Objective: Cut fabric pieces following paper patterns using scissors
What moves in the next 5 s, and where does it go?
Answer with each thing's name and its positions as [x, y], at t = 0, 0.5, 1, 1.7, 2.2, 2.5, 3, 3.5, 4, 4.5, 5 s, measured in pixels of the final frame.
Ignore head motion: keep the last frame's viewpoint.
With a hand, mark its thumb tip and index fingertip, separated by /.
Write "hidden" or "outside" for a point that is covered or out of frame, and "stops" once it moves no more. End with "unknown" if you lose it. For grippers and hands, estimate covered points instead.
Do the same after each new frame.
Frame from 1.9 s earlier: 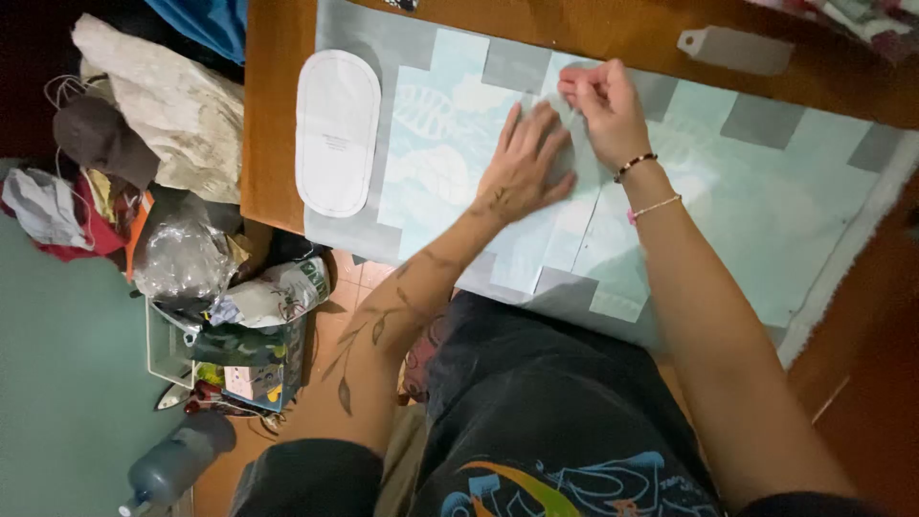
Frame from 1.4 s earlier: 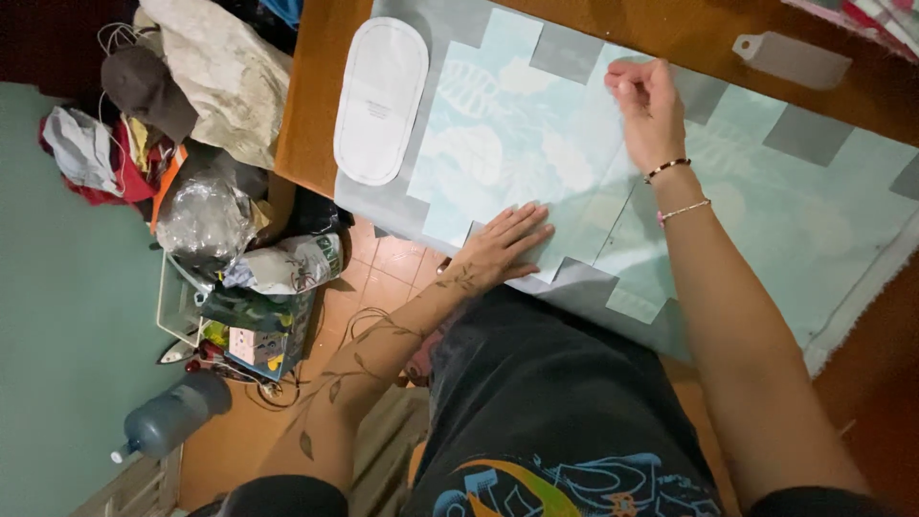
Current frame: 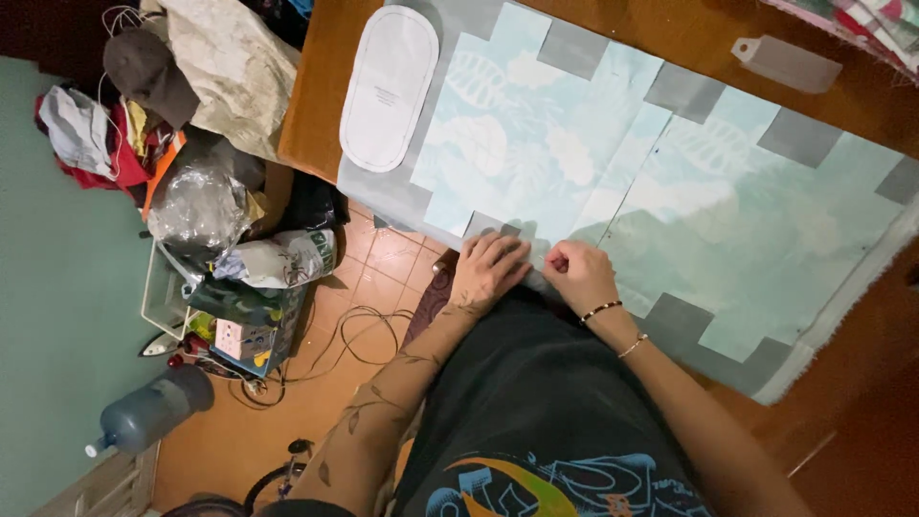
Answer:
left hand: [529, 264]/[529, 247] [522, 266]/[526, 249] [515, 269]/[526, 250] [542, 248]/[547, 239] [570, 234]/[600, 214] [565, 234]/[595, 210] [580, 224]/[606, 173] [527, 187]/[547, 100] [514, 163]/[525, 76] [512, 163]/[524, 80] [513, 158]/[514, 73]
right hand: [539, 265]/[548, 265] [544, 262]/[549, 258] [532, 253]/[540, 252] [607, 174]/[612, 176] outside [675, 33]/[652, 27] [641, 192]/[622, 199] [643, 193]/[620, 197] [573, 148]/[578, 140] [569, 177]/[574, 177] [516, 64]/[513, 55]

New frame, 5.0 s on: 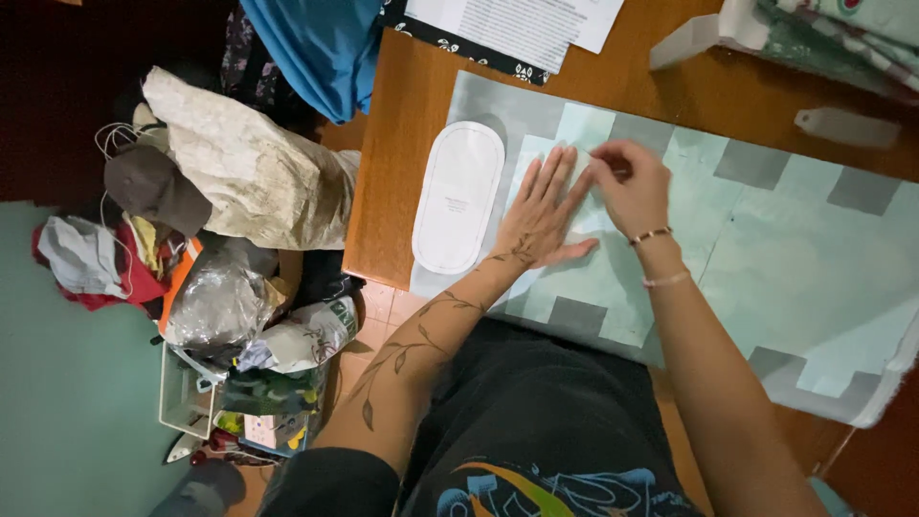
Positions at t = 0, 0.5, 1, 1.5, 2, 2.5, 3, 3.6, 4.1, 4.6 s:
left hand: [599, 245]/[594, 169] [589, 221]/[575, 165] [581, 209]/[555, 156] [586, 217]/[555, 156] [574, 214]/[554, 176] [575, 215]/[554, 180] [576, 208]/[566, 156] [597, 232]/[575, 157] [548, 295]/[553, 243] [530, 295]/[508, 258]
right hand: [596, 161]/[593, 154] [572, 149]/[574, 143] [562, 157]/[566, 154] [560, 156]/[563, 154] [560, 154]/[558, 150] [549, 150]/[566, 140] [668, 102]/[713, 90] [624, 149]/[625, 149] [597, 165]/[601, 161] [568, 201]/[565, 197]

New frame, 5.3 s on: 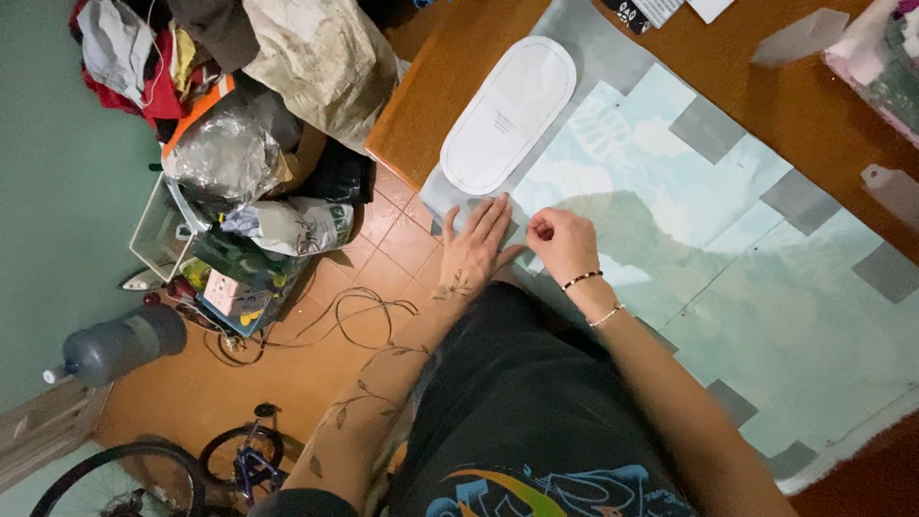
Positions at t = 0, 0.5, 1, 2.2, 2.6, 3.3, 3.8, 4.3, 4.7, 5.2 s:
left hand: [523, 245]/[511, 207] [524, 246]/[512, 214] [527, 247]/[513, 219] [586, 235]/[568, 183] [579, 244]/[567, 193] [542, 199]/[542, 133] [515, 131]/[540, 102] [485, 131]/[554, 43] [480, 132]/[556, 44] [474, 135]/[550, 50]
right hand: [526, 230]/[532, 230] [527, 228]/[530, 227] [525, 226]/[531, 226] [576, 158]/[585, 110] [572, 160]/[586, 108] [563, 158]/[559, 113] [521, 139]/[569, 100] [527, 136]/[567, 97] [516, 142]/[553, 100] [512, 148]/[545, 104]

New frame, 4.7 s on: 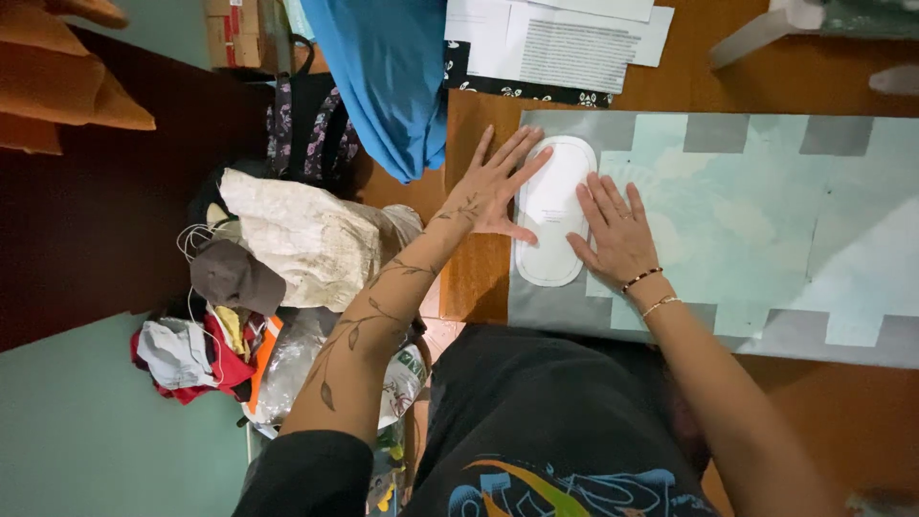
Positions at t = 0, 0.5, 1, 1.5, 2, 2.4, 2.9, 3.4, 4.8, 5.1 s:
narrow white paper strip: [592, 7] [592, 7] [592, 7] [592, 7] [592, 7] outside outside [572, 117] stops
left hand: [540, 251]/[556, 152] [538, 257]/[554, 159] [540, 248]/[547, 151] [525, 252]/[531, 131] [520, 248]/[531, 124] [535, 166]/[529, 114] [521, 145]/[520, 120] [520, 149]/[512, 132] [519, 141]/[511, 128] [532, 167]/[525, 145]
right hand: [566, 234]/[576, 188] [565, 241]/[573, 195] [568, 239]/[574, 194] [569, 240]/[574, 194] [583, 201]/[596, 173] [625, 4]/outside [642, 39]/[647, 37] [613, 121]/[642, 94] [578, 122]/[585, 105] [571, 131]/[578, 107]

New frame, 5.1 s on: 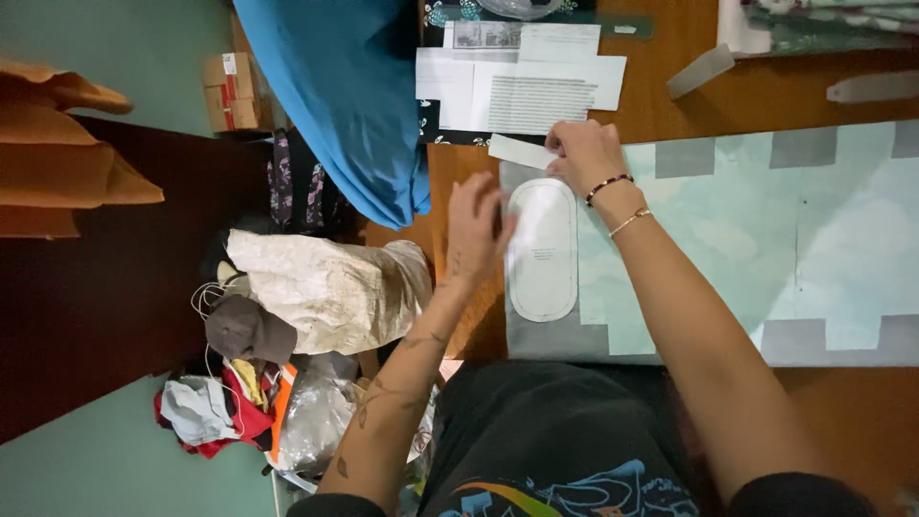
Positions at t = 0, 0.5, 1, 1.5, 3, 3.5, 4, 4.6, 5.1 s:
white oval paper pattern: [543, 250] [538, 238] [539, 226] stops
narrow white paper strip: [543, 158] [600, 59] [617, 70] stops
left hand: [513, 213]/[504, 195] [554, 274]/[546, 210] [548, 256]/[545, 200] [527, 263]/[519, 194] [532, 272]/[522, 190] [532, 273]/[525, 191] [533, 272]/[525, 192] [545, 230]/[546, 189] [555, 223]/[563, 180]
right hand: [550, 171]/[553, 149] [612, 73]/[617, 62] [551, 242]/[556, 190] [555, 244]/[564, 187] [552, 258]/[555, 200] [543, 259]/[548, 211] stops

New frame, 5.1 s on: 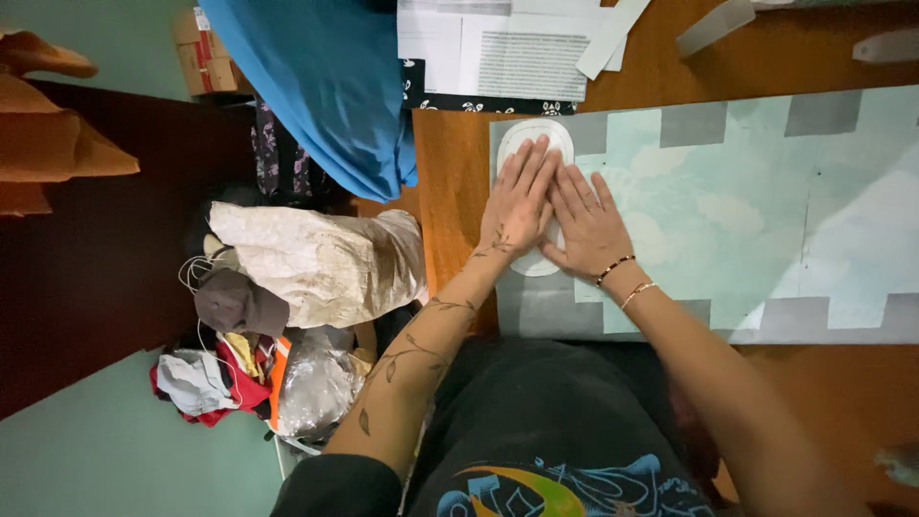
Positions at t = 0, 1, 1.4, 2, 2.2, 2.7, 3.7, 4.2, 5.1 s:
white oval paper pattern: [534, 197] [537, 195] [536, 195] [538, 196] [537, 194] [538, 194] [534, 183] [531, 178] [533, 190]
left hand: [549, 196]/[557, 150] [549, 190]/[564, 157] [551, 190]/[564, 157] [557, 191]/[565, 146] [557, 191]/[565, 145] [558, 191]/[564, 144] [554, 178]/[561, 133] [552, 174]/[559, 130] [562, 198]/[563, 142]
right hand: [535, 242]/[547, 182] [566, 268]/[557, 239] [566, 267]/[558, 239] [570, 263]/[557, 239] [569, 261]/[557, 238] [587, 178]/[578, 168] [547, 134]/[550, 109] [543, 130]/[541, 116] [590, 200]/[578, 191]

